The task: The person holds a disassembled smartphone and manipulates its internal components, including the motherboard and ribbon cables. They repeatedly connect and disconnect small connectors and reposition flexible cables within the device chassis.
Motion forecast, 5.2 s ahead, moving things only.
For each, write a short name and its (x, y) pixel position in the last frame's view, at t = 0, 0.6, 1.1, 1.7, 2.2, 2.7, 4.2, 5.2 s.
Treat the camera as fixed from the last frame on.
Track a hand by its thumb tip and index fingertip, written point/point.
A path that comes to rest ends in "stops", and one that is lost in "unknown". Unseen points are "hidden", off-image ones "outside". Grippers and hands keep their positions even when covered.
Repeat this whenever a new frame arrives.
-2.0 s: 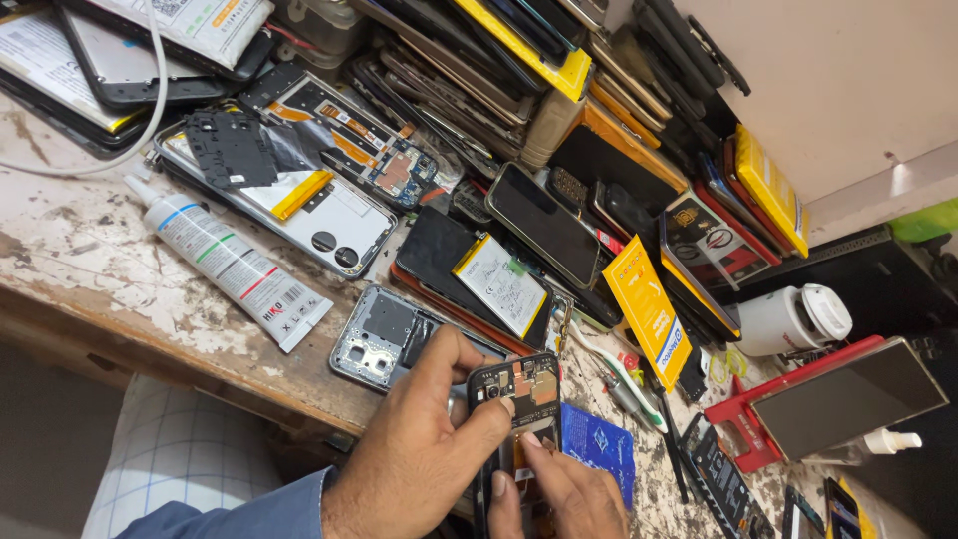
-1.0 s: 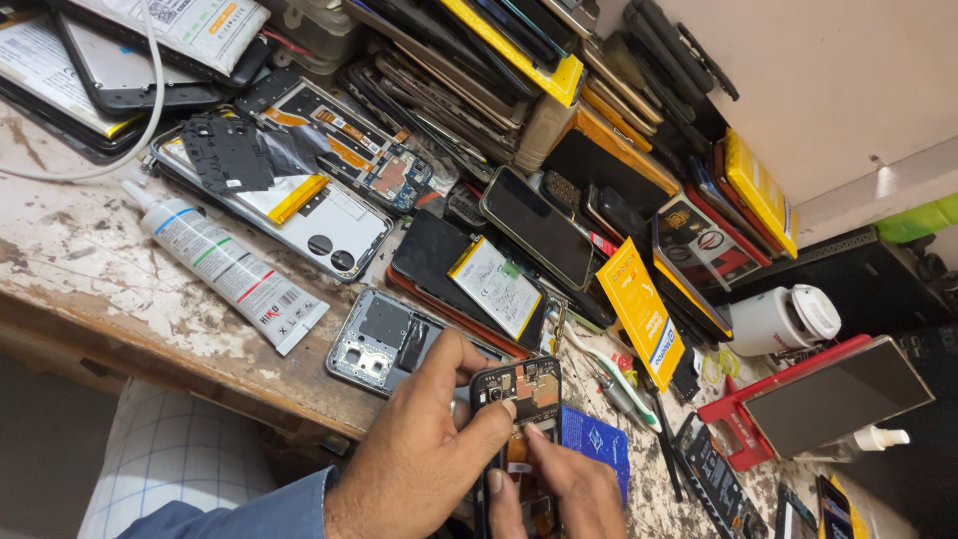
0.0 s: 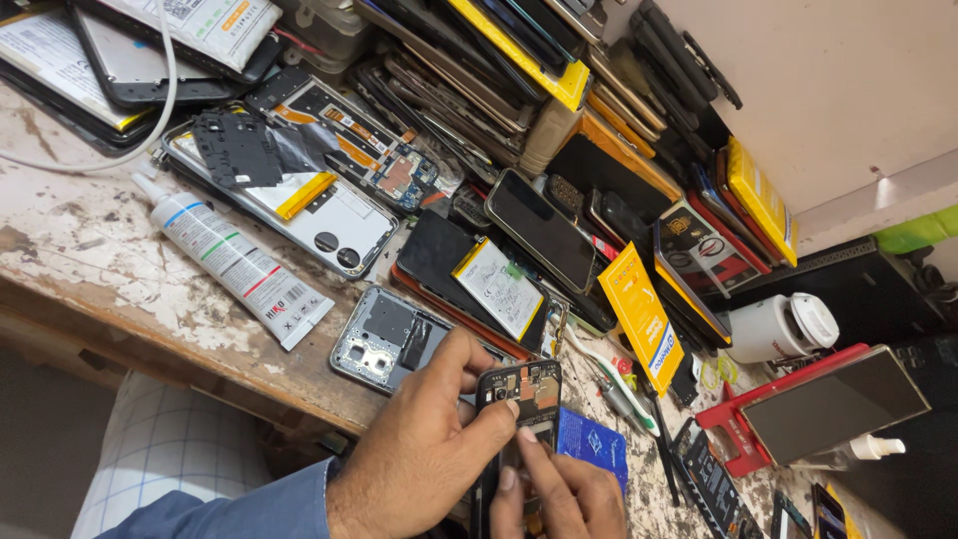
opened black smartphone chassis with motherboard and orange ribbon cables: (516, 452) (517, 447) (517, 448) (517, 443) (513, 439) (511, 426) (533, 456) (552, 467)
left hand: (508, 403)/(494, 380) (506, 399)/(491, 374) (509, 402)/(493, 375) (509, 396)/(493, 372) (499, 388)/(487, 361) (504, 379)/(489, 356) (529, 416)/(515, 385) (550, 417)/(536, 390)
right hand: (514, 474)/(527, 438) (503, 471)/(545, 449) (502, 463)/(531, 431) (500, 456)/(564, 415) (509, 449)/(536, 447) (507, 445)/(539, 426) (540, 450)/(571, 452) (559, 447)/(606, 440)

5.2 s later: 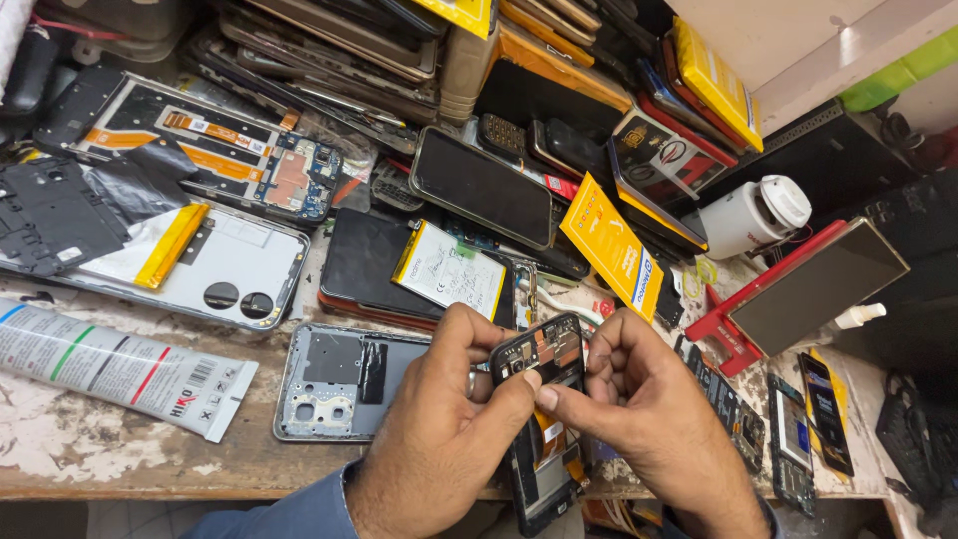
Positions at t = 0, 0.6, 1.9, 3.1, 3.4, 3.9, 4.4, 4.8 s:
opened black smartphone chassis with motherboard and orange ribbon cables: (543, 424) (530, 420) (528, 428) (527, 436) (519, 427) (419, 393) (438, 456) (444, 457)
left hand: (529, 379)/(509, 353) (517, 374)/(495, 350) (516, 381)/(498, 354) (516, 403)/(494, 362) (489, 386)/(475, 349) (334, 378)/(307, 350) (348, 461)/(345, 430) (360, 463)/(359, 431)
right hand: (546, 398)/(592, 378) (531, 391)/(585, 368) (541, 398)/(557, 357) (521, 423)/(543, 376) (514, 424)/(519, 348) (529, 445)/(557, 383) (534, 449)/(560, 420) (531, 433)/(561, 408)

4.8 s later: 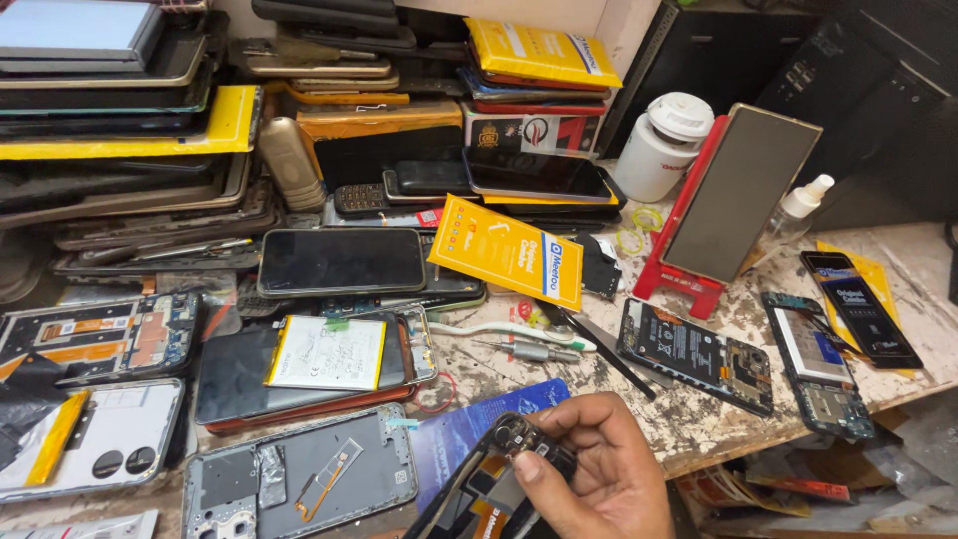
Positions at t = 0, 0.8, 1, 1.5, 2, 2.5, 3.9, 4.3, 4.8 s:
opened black smartphone chassis with motherboard and orange ribbon cables: (486, 502) (468, 489) (469, 502) (468, 529) (462, 530) (466, 515) (406, 505) stops
left hand: (429, 531)/(423, 499) outside/(454, 474) outside/(464, 490) outside/(467, 495) outside/(461, 490) outside/(437, 497) (370, 470)/(382, 426) (385, 469)/(394, 429) (386, 464)/(407, 431)
right hand: (525, 455)/(548, 419) outside/(439, 517) outside/(449, 521) (454, 538)/(452, 507) (444, 535)/(424, 492) (530, 460)/(520, 427) (436, 488)/(454, 439) (445, 451)/(443, 426) (460, 456)/(439, 438)

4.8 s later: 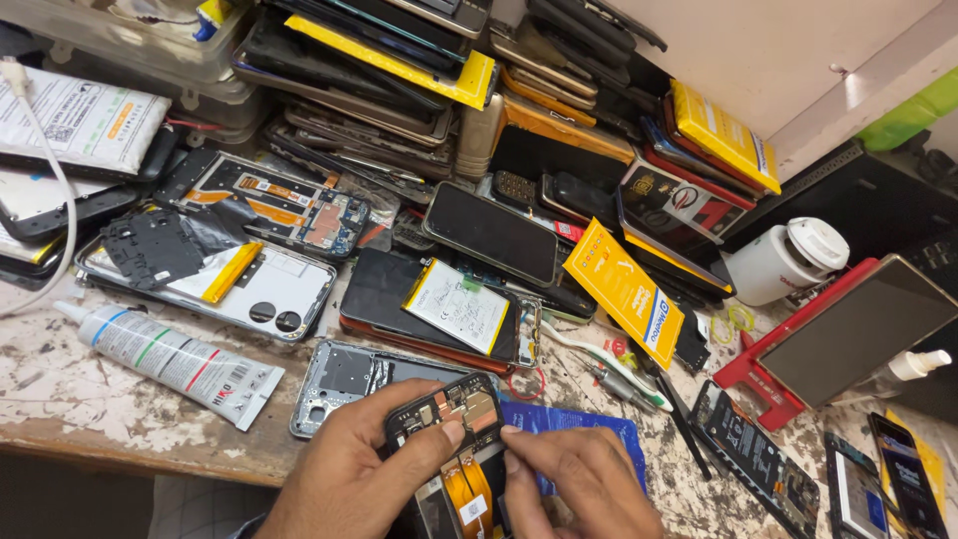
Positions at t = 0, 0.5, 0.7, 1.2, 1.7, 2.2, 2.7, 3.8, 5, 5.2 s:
opened black smartphone chassis with motherboard and orange ribbon cables: (458, 476) (463, 478) (462, 479) (461, 478) (462, 483) (458, 477) (452, 473) (437, 489) (424, 495) (424, 496)
left hand: (453, 431)/(473, 411) (459, 438)/(478, 410) (456, 435)/(476, 412) (449, 428)/(478, 408) (448, 426)/(466, 410) (441, 420)/(462, 401) (425, 413)/(439, 387) (402, 427)/(417, 398) (387, 438)/(405, 396) (390, 433)/(407, 398)
right hand: (516, 455)/(514, 429) (529, 477)/(510, 434) (528, 481)/(513, 441) (531, 494)/(517, 455) (532, 503)/(525, 476) (533, 522)/(533, 496) outside/(539, 514) outside/(559, 519) outside/(542, 531) outside/(540, 537)

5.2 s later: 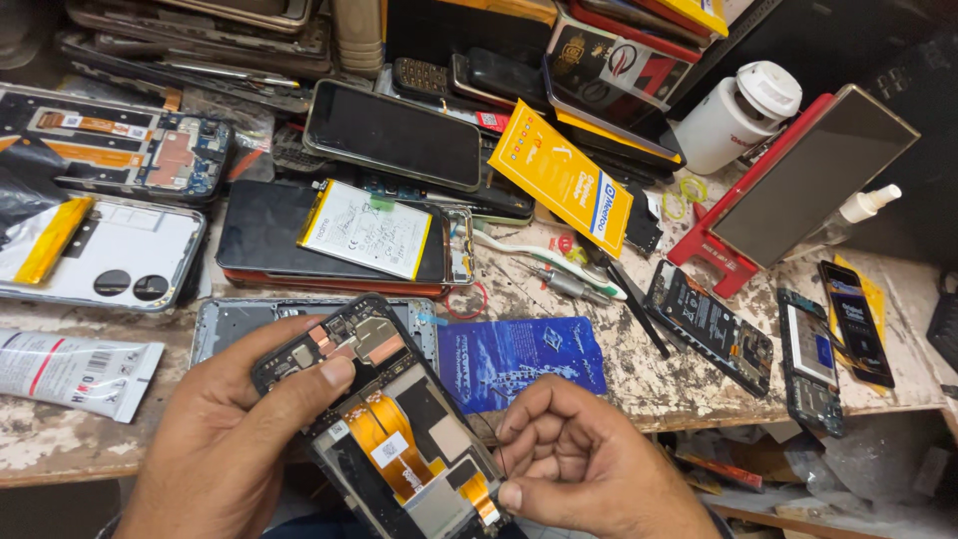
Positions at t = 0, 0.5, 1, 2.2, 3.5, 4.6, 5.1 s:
opened black smartphone chassis with motherboard and orange ribbon cables: (382, 425) (385, 437) (392, 431) (395, 398) (431, 393) (429, 401) (430, 415)
left hand: (329, 373)/(346, 332) (340, 386)/(353, 342) (346, 384)/(361, 341) (359, 345)/(381, 314) (414, 353)/(415, 315) (417, 363)/(426, 324) (418, 376)/(436, 330)
right hand: (510, 496)/(508, 437) (505, 515)/(498, 463) (511, 472)/(509, 417) (510, 442)/(495, 421) (481, 361)/(484, 350) (479, 376)/(484, 361) (468, 399)/(489, 396)

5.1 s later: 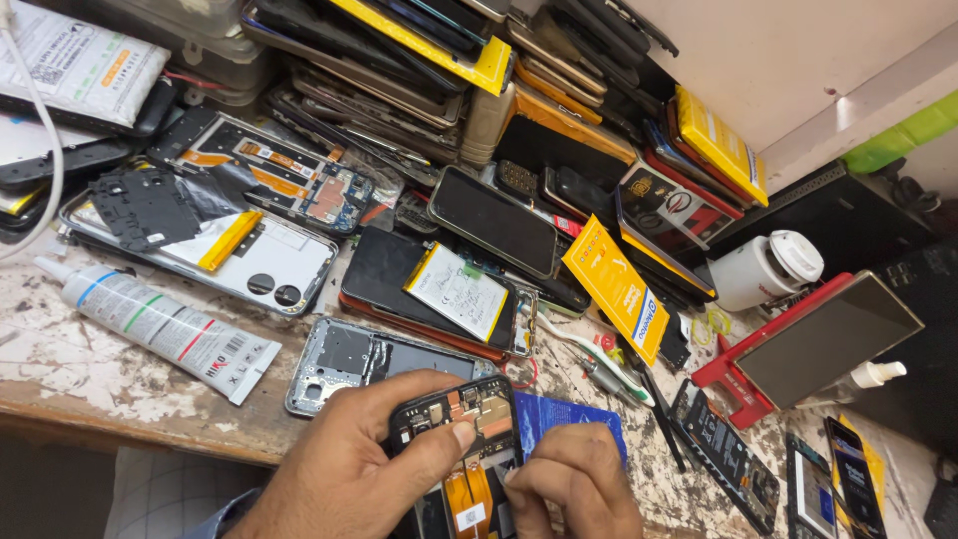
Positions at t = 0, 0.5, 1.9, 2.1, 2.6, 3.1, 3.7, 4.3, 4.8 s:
opened black smartphone chassis with motherboard and orange ribbon cables: (461, 478) (458, 464) (401, 388) (446, 419) (449, 420) (450, 424) (460, 422) (482, 432) (490, 428)
left hand: (461, 437)/(480, 397) (457, 427)/(472, 390) (423, 314)/(441, 288) (425, 373)/(443, 348) (433, 366)/(449, 345) (438, 362)/(457, 347) (455, 369)/(467, 345) (489, 405)/(480, 349) (490, 378)/(481, 352)
right hand: (497, 470)/(520, 472) (498, 458)/(512, 432) (501, 495)/(505, 491) (547, 455)/(561, 443) (502, 453)/(506, 428) (532, 467)/(546, 433) (535, 457)/(543, 450) (538, 452)/(555, 451) (590, 461)/(591, 446)

